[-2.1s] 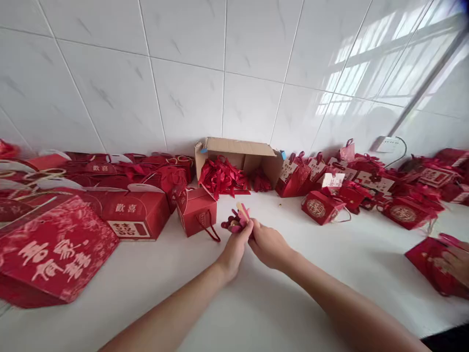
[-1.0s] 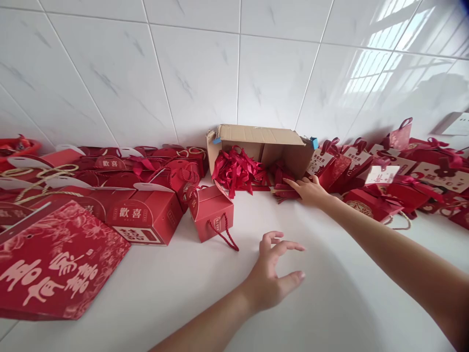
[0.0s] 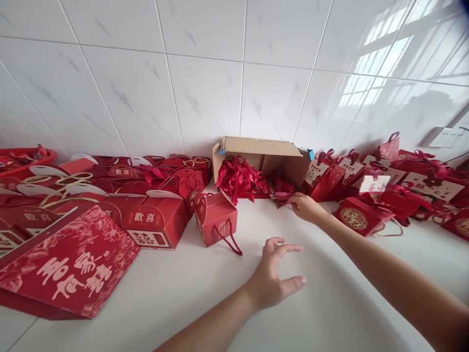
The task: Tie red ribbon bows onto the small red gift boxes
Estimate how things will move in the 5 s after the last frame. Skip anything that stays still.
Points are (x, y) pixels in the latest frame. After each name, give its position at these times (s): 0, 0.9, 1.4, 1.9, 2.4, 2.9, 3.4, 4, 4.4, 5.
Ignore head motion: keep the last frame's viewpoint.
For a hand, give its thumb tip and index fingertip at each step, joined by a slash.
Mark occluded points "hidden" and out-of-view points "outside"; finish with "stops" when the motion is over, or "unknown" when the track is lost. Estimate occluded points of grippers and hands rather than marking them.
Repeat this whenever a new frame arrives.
bundle of dark red straps: (283, 198) (298, 201) stops
small red gift box with red cord handles: (217, 217) (217, 217) (220, 219) (272, 265) (283, 288) (282, 289) (289, 286) (244, 225) stops
dark red handle strap: hidden hidden hidden hidden hidden (283, 197) (313, 183) (309, 274) (302, 264) (304, 273)
left hand: (306, 286)/(304, 251) (289, 277)/(299, 258) (213, 216)/(202, 207) (254, 253)/(262, 228) (262, 247)/(249, 266) (235, 235)/(229, 243) (294, 316)/(293, 244) (294, 285)/(303, 281) (294, 284)/(298, 288) (299, 286)/(297, 290)
right hand: (295, 204)/(289, 205) (315, 219)/(302, 212) (319, 230)/(309, 221) (315, 231)/(306, 224) (293, 239)/(286, 242) (281, 201)/(282, 204) (312, 179)/(315, 174) (321, 300)/(305, 257) (315, 296)/(302, 254) (313, 303)/(304, 266)

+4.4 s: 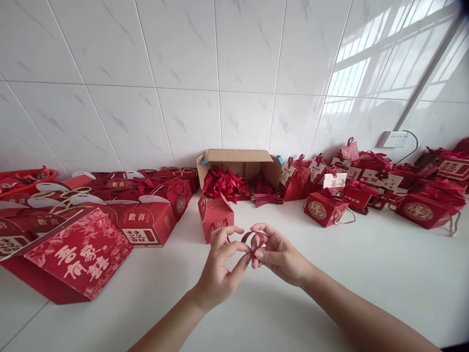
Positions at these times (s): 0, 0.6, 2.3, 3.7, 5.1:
dark red handle strap: (254, 240) (255, 247) (243, 228) (239, 224) (271, 223)
left hand: (248, 255)/(252, 259) (252, 257)/(253, 262) (242, 246)/(245, 253) (240, 242)/(243, 246) (86, 246)/(21, 242)
right hand: (257, 258)/(253, 232) (256, 263)/(255, 241) (315, 201)/(315, 198) (270, 235)/(267, 225) (266, 243)/(267, 241)

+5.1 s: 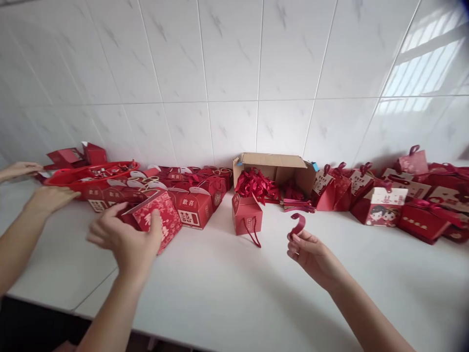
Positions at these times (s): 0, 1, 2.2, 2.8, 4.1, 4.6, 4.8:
dark red handle strap: (298, 222) (309, 229) (287, 271) (261, 266) (252, 281) (255, 264) (266, 277)
red floral gift box with calligraphy: (158, 219) (273, 238) (274, 251) (279, 252) (272, 233) (272, 245) (278, 251)
left hand: (166, 211)/(139, 200) (267, 226)/(265, 221) (268, 237)/(268, 235) (268, 240)/(269, 239) (263, 245)/(271, 249) (263, 235)/(250, 204) (266, 242)/(255, 209)
right hand: (292, 238)/(292, 237) (293, 238)/(292, 235) (283, 244)/(280, 243) (288, 246)/(278, 245) (282, 254)/(271, 256) (293, 243)/(289, 243) (290, 245)/(287, 248)

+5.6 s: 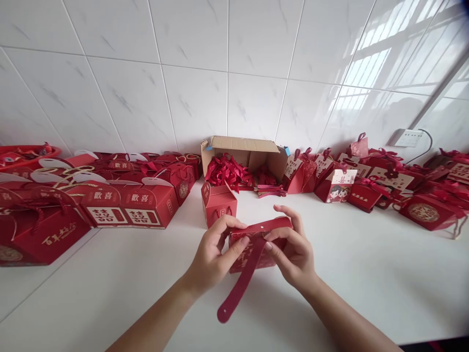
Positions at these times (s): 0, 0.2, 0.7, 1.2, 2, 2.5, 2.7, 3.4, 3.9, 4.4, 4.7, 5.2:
dark red handle strap: (240, 284) (241, 287) (237, 283) (238, 272) (257, 246) (256, 238) (252, 251) (243, 258) (247, 261) (253, 258) (253, 261) (258, 259)
red floral gift box with calligraphy: (256, 244) (257, 247) (257, 249) (255, 248) (274, 236) (266, 237) (266, 239) (266, 239) (265, 238) (265, 237) stops
left hand: (246, 239)/(246, 231) (245, 239)/(245, 233) (247, 236)/(246, 236) (248, 238)/(248, 239) (241, 250)/(236, 268) (232, 239)/(249, 225) (234, 245)/(253, 231) (244, 248)/(258, 243) (251, 256)/(262, 257) (246, 256)/(257, 248) (244, 255)/(257, 251) (244, 253)/(257, 251)
right hand: (268, 242)/(267, 243) (268, 245)/(267, 245) (267, 246)/(266, 247) (267, 241)/(265, 240) (283, 228)/(294, 229) (271, 239)/(278, 244) (267, 244)/(274, 249) (260, 253)/(266, 259) (265, 251)/(270, 256) (267, 247)/(274, 253) stops

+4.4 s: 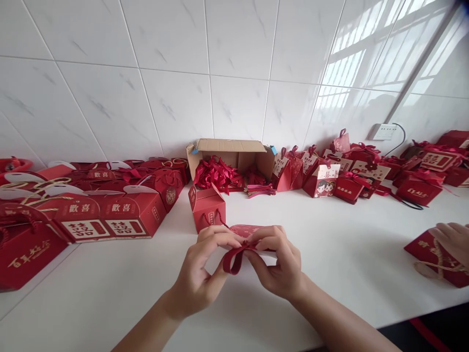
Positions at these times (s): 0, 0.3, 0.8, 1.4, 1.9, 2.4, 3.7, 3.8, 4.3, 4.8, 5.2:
small red gift box with red cord handles: (208, 208) (208, 208) (208, 208) (208, 208) (208, 208) (208, 208) (231, 207) (230, 206) (225, 200) stops
dark red handle strap: (233, 260) (231, 265) (235, 264) (233, 271) (237, 256) (289, 203) (323, 169) stops
red floral gift box with calligraphy: (248, 238) (248, 238) (247, 236) (237, 248) (241, 257) (270, 214) (317, 192) stops
long red satin ribbon: hidden hidden hidden hidden hidden hidden hidden hidden hidden (202, 187) (209, 148)
left hand: (232, 259)/(241, 249) (230, 258)/(241, 253) (229, 256)/(241, 253) (229, 262)/(224, 223) (228, 249)/(229, 222) (218, 229)/(198, 203) (240, 266)/(244, 234) (244, 273)/(245, 233) (204, 219)/(202, 211) (207, 182)/(206, 185) (206, 156)/(202, 159)
right hand: (251, 248)/(257, 253) (250, 251)/(255, 256) (251, 251)/(256, 254) (251, 256)/(257, 262) (247, 249)/(258, 245) (280, 206)/(287, 195) (244, 235)/(254, 202) (244, 229)/(257, 196) (248, 216)/(254, 199) (260, 198)/(259, 195) (217, 147)/(207, 172)

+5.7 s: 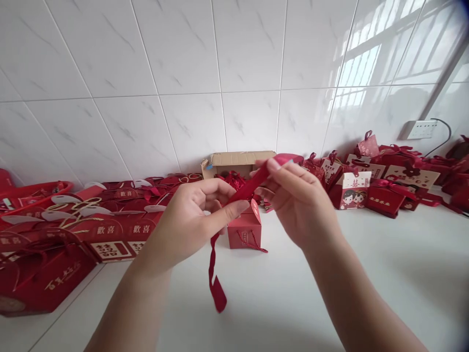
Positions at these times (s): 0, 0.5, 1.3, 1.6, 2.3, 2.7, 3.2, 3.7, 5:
small red gift box with red cord handles: (244, 229) (244, 229) (244, 229) (246, 227) (246, 228) (248, 231) (251, 234) (252, 236) (247, 233)
long red satin ribbon: (242, 196) (273, 214) (291, 238) (300, 244) (300, 246) (300, 246) (300, 244) (298, 244) (273, 230)
left hand: (248, 204)/(242, 202) (253, 244)/(249, 257) (236, 225)/(241, 229) (246, 213)/(249, 204) (247, 215)/(255, 213) (250, 217)/(256, 219) (254, 213)/(254, 210) (252, 215)/(256, 213) (235, 212)/(233, 210)
right hand: (269, 164)/(263, 173) (321, 150)/(329, 148) (314, 169)/(316, 167) (272, 202)/(279, 209) (271, 206)/(276, 213) (268, 209)/(273, 216) (274, 212)/(283, 219) (269, 216)/(279, 224) (275, 170)/(273, 178)

